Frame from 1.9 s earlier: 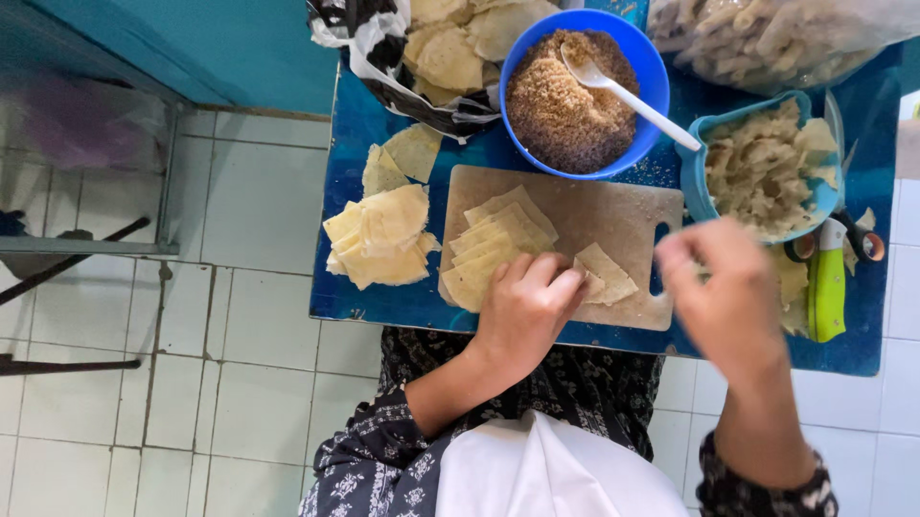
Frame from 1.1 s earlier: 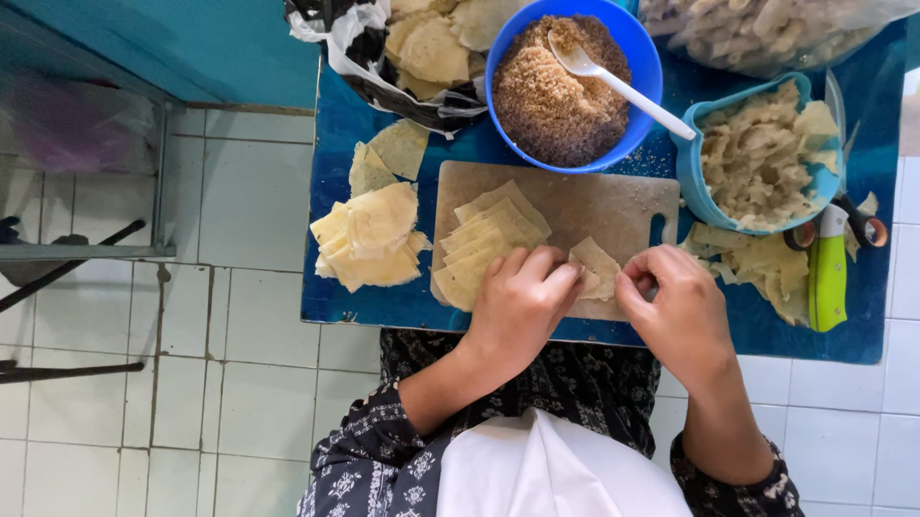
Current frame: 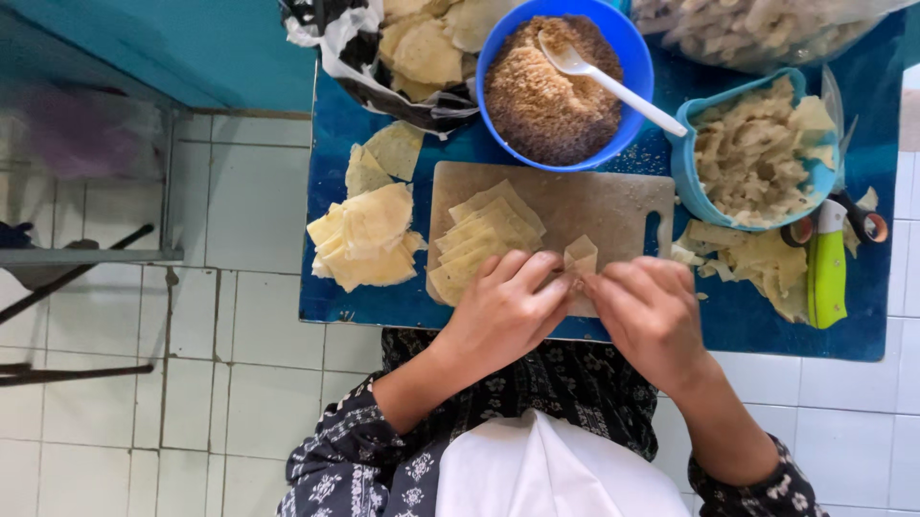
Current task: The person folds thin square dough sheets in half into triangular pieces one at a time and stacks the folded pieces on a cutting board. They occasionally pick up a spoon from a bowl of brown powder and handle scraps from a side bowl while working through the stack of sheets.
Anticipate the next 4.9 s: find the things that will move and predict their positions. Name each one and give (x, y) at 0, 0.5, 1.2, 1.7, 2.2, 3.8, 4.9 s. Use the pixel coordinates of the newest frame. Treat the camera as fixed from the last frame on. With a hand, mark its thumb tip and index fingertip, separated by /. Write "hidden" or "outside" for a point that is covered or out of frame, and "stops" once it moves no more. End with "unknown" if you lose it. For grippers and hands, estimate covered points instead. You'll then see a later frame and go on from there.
left hand: (562, 302)/(568, 281) (569, 273)/(564, 266) (562, 297)/(584, 272) (566, 290)/(565, 275) (564, 279)/(580, 254) (473, 237)/(474, 214) (555, 269)/(543, 259)
right hand: (599, 293)/(595, 277) (588, 278)/(594, 268) (591, 290)/(595, 281) (583, 291)/(588, 273) (593, 275)/(592, 255) (778, 97)/(809, 47) (681, 205)/(688, 190)

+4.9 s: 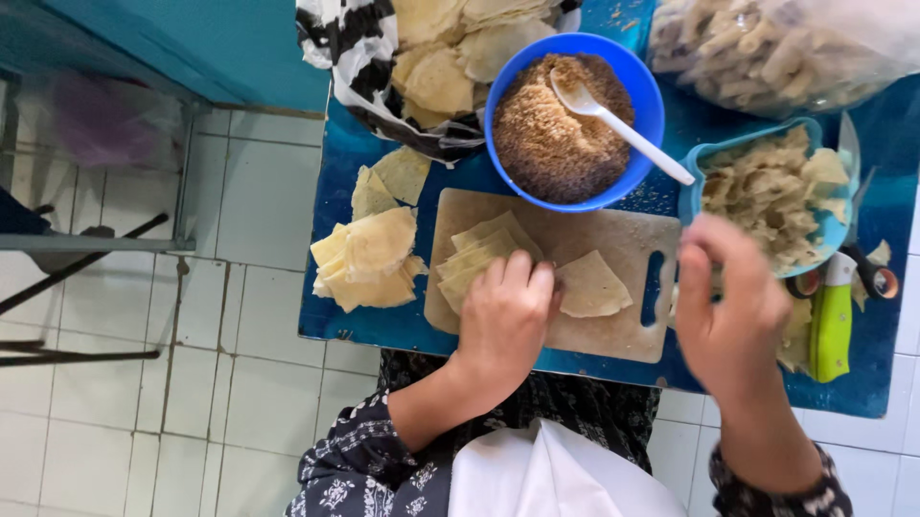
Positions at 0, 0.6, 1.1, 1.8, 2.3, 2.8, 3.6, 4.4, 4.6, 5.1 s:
white plastic spoon: (622, 129) (634, 103) (684, 137) (643, 315) (678, 291) (612, 110) stops
thin dough sheet: (591, 286) (611, 285) (600, 284) (580, 284) (593, 285) (599, 287) (591, 289) (585, 280) stops
left hand: (557, 293)/(546, 283) (580, 295)/(583, 278) (570, 296)/(571, 287) (551, 296)/(553, 265) (565, 295)/(570, 267) (576, 299)/(572, 292) (574, 305)/(579, 276) (561, 311)/(569, 300) (567, 300)/(565, 292) (566, 303)/(564, 299)
right hand: (688, 242)/(697, 227) (694, 99)/(685, 102) (763, 127)/(738, 139) (704, 343)/(698, 333) (755, 308)/(736, 308) (680, 193)/(695, 197) (611, 302)/(619, 282) (599, 301)/(607, 294) (595, 313)/(605, 298) (593, 309)/(598, 294)

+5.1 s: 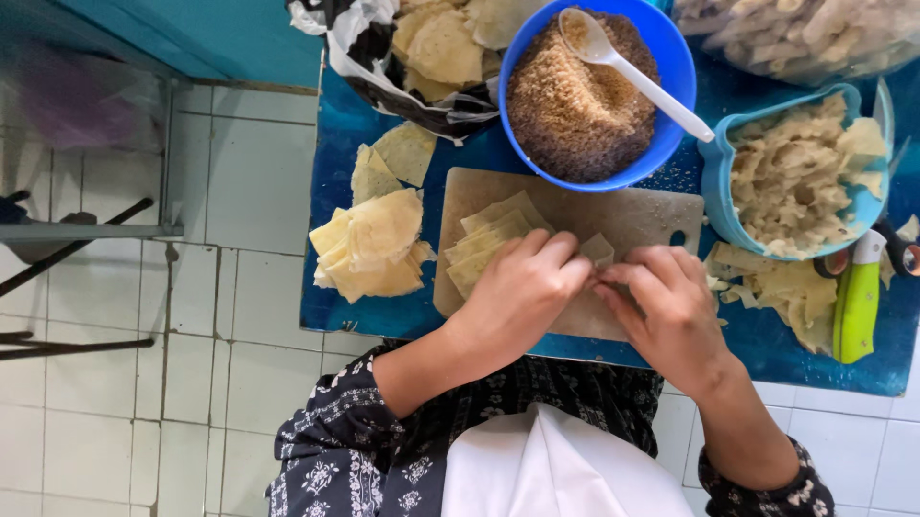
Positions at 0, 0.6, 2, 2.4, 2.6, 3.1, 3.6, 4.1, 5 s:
white plastic spoon: (634, 76) (634, 76) (634, 76) (634, 76) (634, 76) (634, 76) (634, 76) (670, 82) (713, 94)
thin dough sheet: hidden hidden hidden hidden hidden (578, 270) (598, 269) (605, 270) (602, 275)
left hand: (575, 284)/(574, 280) (568, 276)/(579, 248) (505, 279)/(522, 223) (478, 227)/(475, 206) (489, 234)/(479, 231) (479, 243)/(480, 235) (546, 271)/(556, 263) (559, 264)/(568, 251) (560, 284)/(576, 250)
right hand: (603, 290)/(608, 275) (593, 286)/(599, 268) (600, 265)/(607, 244) outside (714, 241)/(726, 202) (624, 322)/(604, 293) (655, 277)/(657, 263) (717, 103)/(717, 93) (770, 64)/(727, 88)

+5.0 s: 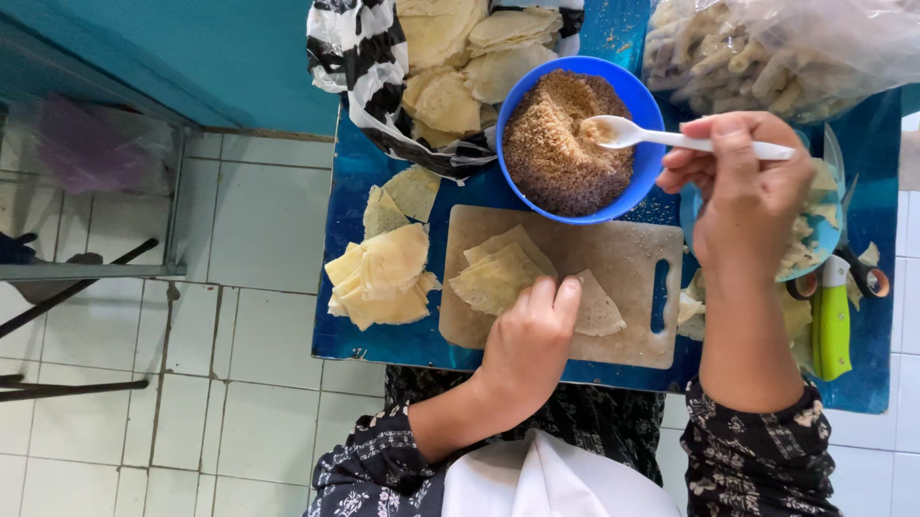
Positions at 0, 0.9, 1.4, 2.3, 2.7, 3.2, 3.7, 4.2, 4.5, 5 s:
white plastic spoon: (683, 141) (608, 358) (653, 162) (617, 164) stops
thin dough sheet: (595, 304) (590, 299) (596, 301) (588, 300) (590, 301) (589, 292) (586, 290) (580, 295) stops
left hand: (556, 314)/(570, 281) (558, 309)/(560, 273) (576, 306)/(578, 281) (576, 317)/(577, 293) (563, 335)/(579, 318) (563, 318)/(570, 309) (558, 317)/(567, 307) (563, 303)/(570, 281) (557, 320)/(576, 292) (566, 302)/(566, 295)
right hand: (730, 115)/(696, 135) (608, 393)/(610, 374) (670, 164)/(670, 160) (615, 312)/(618, 299) (606, 335)/(600, 316) (599, 314)/(605, 309) (591, 318)/(595, 304) (582, 312)/(583, 298) stops

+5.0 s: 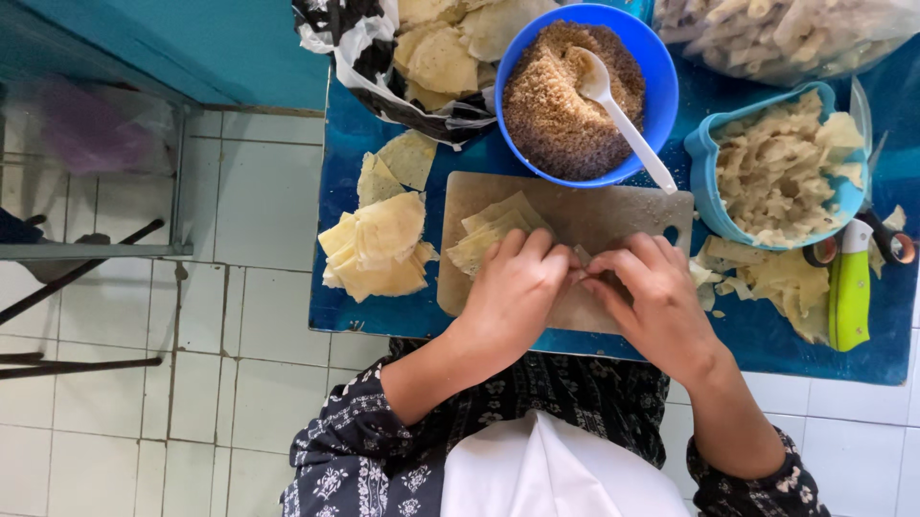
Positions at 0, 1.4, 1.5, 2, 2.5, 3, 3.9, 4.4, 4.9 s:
white plastic spoon: (622, 122) (622, 122) (622, 122) (622, 122) (622, 122) (622, 122) (623, 120) (669, 109) (682, 290)
thin dough sheet: (581, 263) (600, 265) (601, 265) (626, 247) hidden hidden hidden hidden hidden
thin dough sheet: hidden hidden hidden hidden hidden (530, 260) (590, 276) (599, 277) (583, 277)
left hand: (570, 275)/(571, 268) (574, 303)/(597, 268) (572, 301)/(597, 262) (497, 254)/(495, 209) (491, 228)/(487, 209) (494, 229)/(487, 215) (538, 279)/(541, 274) (563, 279)/(555, 275) (542, 284)/(541, 266)
right hand: (590, 283)/(593, 271) (593, 301)/(599, 275) (596, 302)/(603, 271) (635, 263)/(638, 252) (803, 147)/(836, 99) (581, 310)/(566, 290) (654, 162)/(683, 137) (717, 91)/(698, 97) (712, 302)/(712, 289)

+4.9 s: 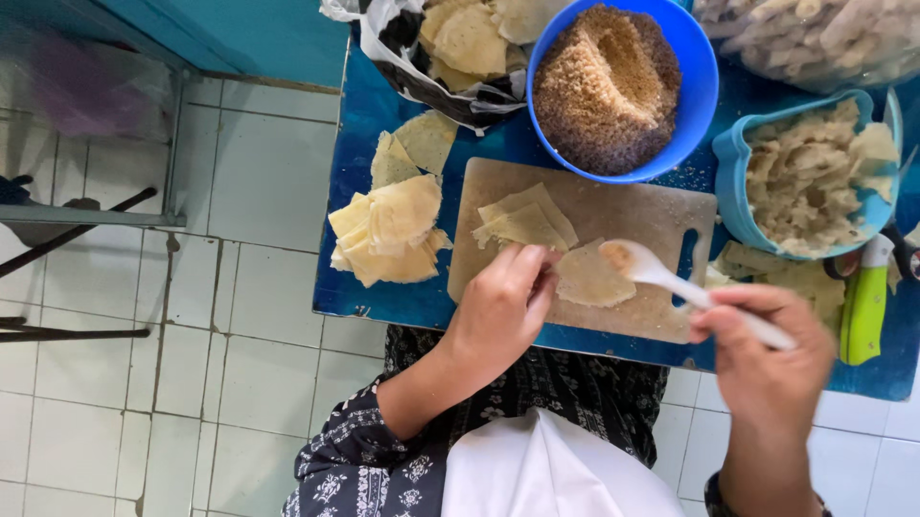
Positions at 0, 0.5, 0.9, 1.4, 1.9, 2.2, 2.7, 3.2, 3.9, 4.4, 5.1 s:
white plastic spoon: (696, 294) (655, 325) (694, 138) (668, 102) stops
left hand: (550, 279)/(551, 260) (557, 281)/(558, 237) (572, 282)/(578, 256) (580, 297)/(577, 288) (579, 293)/(581, 266) (571, 307)/(584, 290) (571, 313)/(585, 282) (580, 298)/(574, 289) (579, 286)/(571, 279) (563, 306)/(588, 277) (558, 300)/(575, 259)
right hand: (720, 307)/(720, 295) (666, 342)/(677, 331) (750, 132)/(720, 139) (629, 301)/(645, 295) (615, 291)/(623, 274) (613, 319)/(608, 301) (604, 317)/(599, 297) (600, 289)/(613, 283) (595, 300)/(598, 280) (594, 301)/(594, 285) (593, 287)/(596, 260)

